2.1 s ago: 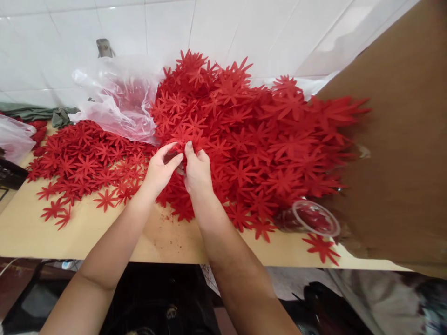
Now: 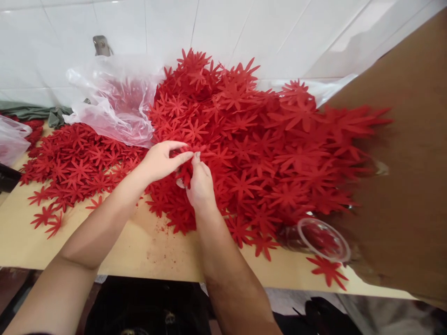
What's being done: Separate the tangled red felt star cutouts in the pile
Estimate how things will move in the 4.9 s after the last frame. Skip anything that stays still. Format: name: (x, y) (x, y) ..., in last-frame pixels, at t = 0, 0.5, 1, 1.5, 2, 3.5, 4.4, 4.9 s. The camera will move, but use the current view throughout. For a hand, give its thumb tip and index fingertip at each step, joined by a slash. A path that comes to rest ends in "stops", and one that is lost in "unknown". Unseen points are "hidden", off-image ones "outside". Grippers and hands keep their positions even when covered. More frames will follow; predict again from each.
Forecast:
bunch of red felt star cutouts: (187, 163) (190, 153) (183, 156) (182, 159) (187, 154) (195, 158) (201, 157) (210, 155)
left hand: (190, 152)/(190, 151) (186, 149)/(184, 140) (189, 147)/(181, 151) (184, 145)/(175, 153) (177, 153)/(174, 157) (189, 151)/(178, 163) (188, 154)/(182, 163) (187, 160)/(186, 160)
right hand: (198, 148)/(183, 161) (184, 154)/(185, 159) (179, 158)/(178, 162) (181, 159)/(183, 159) (196, 155)/(202, 157) (200, 153)/(209, 155) (211, 151)/(218, 159) (214, 151)/(221, 160)

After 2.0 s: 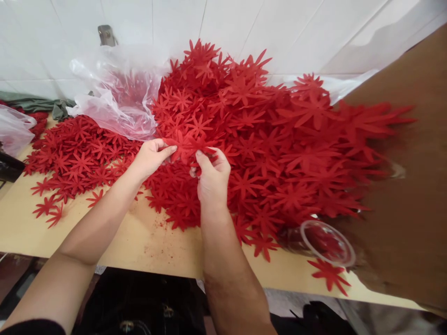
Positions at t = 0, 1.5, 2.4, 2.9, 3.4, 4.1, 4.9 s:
bunch of red felt star cutouts: (189, 149) (196, 153) (203, 152) (212, 151) (220, 150) (203, 156) (189, 158)
left hand: (179, 148)/(174, 152) (190, 146)/(178, 158) (189, 148)/(183, 158) (188, 155)/(187, 155) (183, 151)/(180, 154) (198, 143)/(199, 136) (185, 155)/(186, 153)
right hand: (197, 150)/(203, 153) (202, 148)/(210, 151) (213, 147)/(220, 155) (217, 146)/(223, 156) (221, 148)/(226, 154) (204, 152)/(211, 156) (190, 153)/(200, 154)

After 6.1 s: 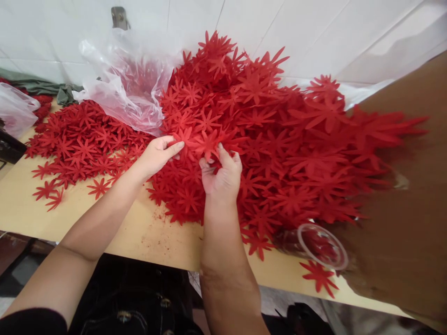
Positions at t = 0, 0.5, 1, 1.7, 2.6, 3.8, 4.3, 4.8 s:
bunch of red felt star cutouts: (208, 146) (192, 153) (197, 153) (194, 151) (197, 154) (215, 152) (208, 147) (212, 152)
left hand: (190, 142)/(182, 150) (195, 141)/(185, 153) (187, 144)/(185, 144) (197, 142)/(182, 148) (193, 135)/(181, 144) (184, 126)/(175, 129) (194, 128)/(191, 132) (198, 130)/(181, 136)
right hand: (216, 144)/(225, 152) (195, 150)/(201, 149) (203, 146)/(211, 149) (194, 148)/(202, 147) (195, 148)/(201, 145) (217, 146)/(222, 148) (207, 145)/(212, 146) (205, 146)/(214, 147)

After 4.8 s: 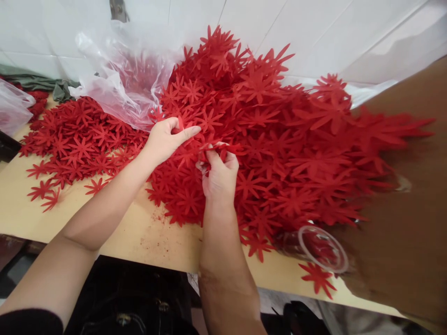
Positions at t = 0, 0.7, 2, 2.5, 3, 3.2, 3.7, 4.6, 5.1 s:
bunch of red felt star cutouts: (212, 153) (209, 152) (207, 152) (207, 156) (206, 149) (205, 148) (218, 143) (212, 154) (210, 149)
left hand: (199, 129)/(181, 136) (192, 131)/(179, 136) (199, 147)/(198, 148) (196, 129)/(190, 127) (204, 135)/(191, 144) (209, 134)/(184, 143) (196, 119)/(182, 125) (201, 130)/(199, 130) (197, 136)/(196, 115)
right hand: (206, 146)/(215, 147) (203, 146)/(209, 147) (206, 145)/(213, 148) (208, 140)/(205, 149) (201, 143)/(201, 147) (204, 143)/(208, 145) (219, 139)/(218, 150) (220, 143)/(214, 139) (215, 139)/(211, 138)

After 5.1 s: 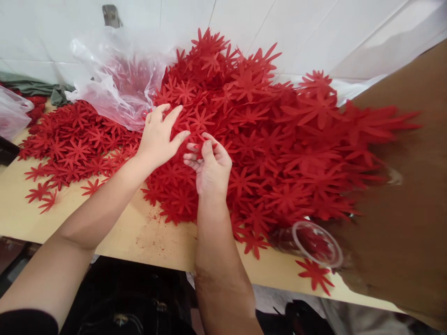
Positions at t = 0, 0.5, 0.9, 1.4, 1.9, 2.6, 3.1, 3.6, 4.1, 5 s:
bunch of red felt star cutouts: (201, 148) (196, 145) (198, 145) (204, 145) (203, 149) (189, 142) (196, 146) (204, 143) (199, 144) (191, 145)
left hand: (189, 135)/(188, 115) (195, 137)/(192, 139) (199, 134)/(183, 144) (200, 148)/(193, 151) (197, 136)/(192, 126) (184, 119)/(183, 123) (197, 135)/(191, 138) (197, 140)/(197, 143) (189, 151)/(195, 143) (185, 147)/(189, 143)
right hand: (205, 138)/(203, 137) (213, 136)/(187, 148) (192, 143)/(197, 144) (201, 141)/(208, 143) (206, 138)/(207, 152) (191, 146)/(192, 148) (193, 145)/(197, 139) (205, 143)/(207, 136) (199, 147)/(207, 132) (223, 142)/(229, 144)

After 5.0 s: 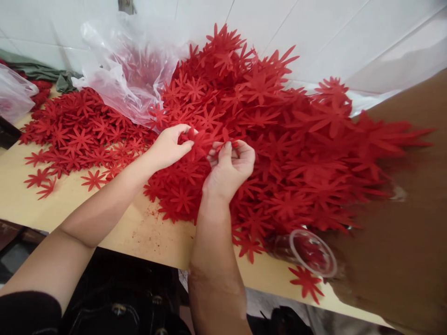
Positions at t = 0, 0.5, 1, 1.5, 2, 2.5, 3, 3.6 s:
bunch of red felt star cutouts: (197, 142) (197, 142) (197, 142) (195, 143) (194, 140) (189, 133) (187, 130) (202, 136)
right hand: (229, 142)/(236, 145) (225, 142)/(230, 132) (196, 144)/(202, 140) (223, 143)/(224, 147) (201, 145)/(208, 133) (216, 141)/(216, 136) (183, 148)/(198, 132) (215, 142)/(213, 147)

